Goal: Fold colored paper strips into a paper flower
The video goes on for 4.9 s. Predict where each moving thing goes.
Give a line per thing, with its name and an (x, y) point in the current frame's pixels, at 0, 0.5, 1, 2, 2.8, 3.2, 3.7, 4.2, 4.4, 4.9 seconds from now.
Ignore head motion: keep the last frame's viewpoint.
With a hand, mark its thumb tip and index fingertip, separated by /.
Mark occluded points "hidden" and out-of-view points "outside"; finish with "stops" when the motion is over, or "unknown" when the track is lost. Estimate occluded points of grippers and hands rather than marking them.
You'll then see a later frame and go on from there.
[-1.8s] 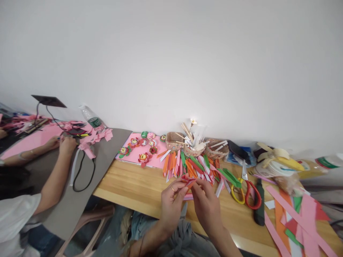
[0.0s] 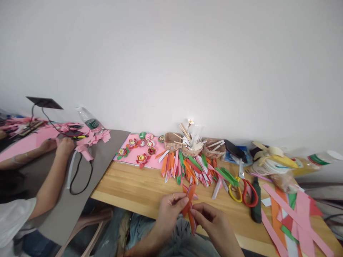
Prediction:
bundle of folded orange and pink paper strips: (189, 203) (188, 189) (188, 184) (187, 186) (178, 177) (167, 177) (166, 179) (166, 181) (166, 182) (174, 183)
small folded pink and orange paper strip: (193, 196) (193, 196) (193, 196) (193, 196) (193, 196) (181, 196) (181, 197) (181, 196) (182, 195) (187, 183)
left hand: (191, 198)/(193, 201) (187, 184)/(189, 187) (190, 183)/(190, 186) (187, 177)/(188, 185) (178, 174)/(178, 178) (168, 176)/(168, 179) (167, 179)/(167, 180) (168, 182)/(167, 182) (168, 182)/(168, 183) (176, 182)/(177, 185)
right hand: (189, 208)/(187, 215) (192, 192)/(190, 189) (193, 192)/(188, 184) (193, 188)/(188, 199) (189, 193)/(185, 189) (187, 199)/(184, 193) (188, 198)/(185, 201) (190, 200)/(184, 199) (189, 199)/(184, 198) (190, 185)/(190, 183)

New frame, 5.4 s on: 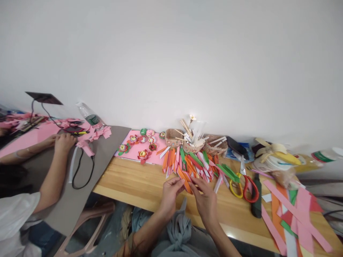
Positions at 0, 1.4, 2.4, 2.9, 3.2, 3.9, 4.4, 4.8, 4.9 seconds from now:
bundle of folded orange and pink paper strips: (183, 180) (187, 175) (189, 170) (187, 170) (191, 173) (193, 176) (194, 177) (200, 182) (203, 189)
left hand: (186, 181)/(186, 181) (190, 175)/(192, 178) (190, 173)/(193, 176) (194, 172)/(195, 171) (191, 171)/(194, 170) (195, 162)/(195, 170) (200, 166)/(197, 174) (208, 175)/(205, 182) (214, 182)/(210, 191)
right hand: (191, 184)/(188, 177) (194, 186)/(187, 177) (198, 183)/(193, 170) (201, 183)/(195, 169) (199, 182)/(197, 171) (198, 192)/(200, 175) (202, 190)/(199, 184) (220, 179)/(212, 169) (211, 177)/(204, 164)

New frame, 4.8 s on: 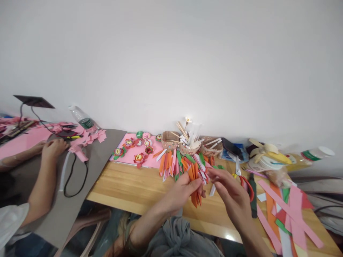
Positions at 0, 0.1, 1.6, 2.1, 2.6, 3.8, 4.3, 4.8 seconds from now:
bundle of folded orange and pink paper strips: (195, 185) (198, 192) (199, 202) (196, 197) (198, 194) (204, 185) (213, 188) (209, 184)
left hand: (203, 178)/(201, 185) (209, 185)/(205, 194) (214, 197)/(207, 215) (195, 176)/(200, 210) (197, 168)/(198, 202) (200, 187)/(194, 170) (207, 191)/(203, 179) (204, 176)/(204, 185)
right hand: (215, 182)/(207, 172) (206, 180)/(199, 167) (201, 184)/(193, 174) (198, 184)/(192, 173) (203, 195)/(196, 193) (214, 190)/(213, 188) (221, 192)/(220, 190) (216, 185)/(213, 187)

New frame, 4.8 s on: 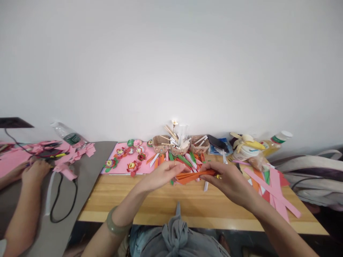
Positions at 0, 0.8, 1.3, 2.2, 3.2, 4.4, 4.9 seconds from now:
bundle of folded orange and pink paper strips: (195, 175) (178, 166) (179, 168) (173, 158) (177, 168) (184, 169) (183, 173)
left hand: (189, 168)/(191, 177) (178, 168)/(172, 177) (177, 171)/(175, 169) (169, 164)/(167, 166) (178, 165)/(174, 177) (183, 176)/(184, 184) (182, 175)/(181, 182)
right hand: (201, 174)/(199, 177) (182, 163)/(178, 165) (184, 166)/(178, 168) (187, 148)/(182, 149) (184, 167)/(183, 163) (188, 168)/(193, 167) (189, 173)/(181, 169)

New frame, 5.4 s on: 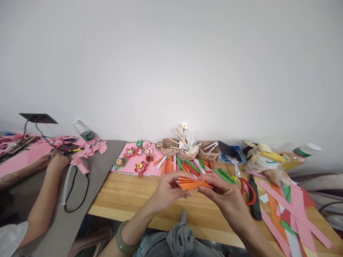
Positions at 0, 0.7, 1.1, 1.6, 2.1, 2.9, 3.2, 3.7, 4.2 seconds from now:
bundle of folded orange and pink paper strips: (194, 184) (194, 198) (195, 186) (196, 187) (195, 211) (191, 221) (175, 204) (173, 196) (167, 191)
left hand: (194, 194)/(196, 180) (184, 218)/(198, 209) (194, 198)/(193, 179) (192, 188)/(184, 184) (188, 209)/(189, 199) unknown
right hand: (198, 187)/(195, 182) (199, 196)/(194, 188) (201, 186)/(196, 180) (201, 190)/(196, 184) (196, 213)/(190, 214) (194, 221)/(188, 217) (194, 192)/(192, 188) (197, 188)/(196, 184) (195, 191)/(194, 188)

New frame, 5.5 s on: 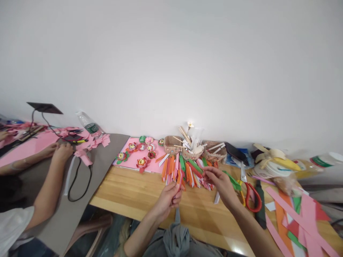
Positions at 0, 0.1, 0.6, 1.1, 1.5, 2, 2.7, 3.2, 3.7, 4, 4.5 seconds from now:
bundle of folded orange and pink paper strips: (178, 185) (180, 184) (193, 187) (195, 192) (196, 185) (190, 179) (199, 188) (198, 192) (200, 190) (203, 190) (196, 178)
left hand: (181, 184)/(182, 189) (183, 182)/(185, 187) (196, 189)/(196, 200) (199, 192)/(198, 206) (199, 186)/(198, 194) (189, 175)/(187, 184) (196, 188)/(201, 189) (195, 192)/(202, 192) (202, 198)/(203, 191) (199, 187)/(200, 199) (191, 176)/(190, 186)
right hand: (204, 170)/(199, 171) (200, 174)/(195, 175) (192, 189)/(196, 197) (196, 191)/(192, 193) (195, 183)/(197, 191) (198, 189)/(193, 194) (198, 214)/(204, 214) (196, 213)/(205, 217) (192, 208)/(203, 214) (193, 210)/(203, 214) (197, 181)/(196, 184)

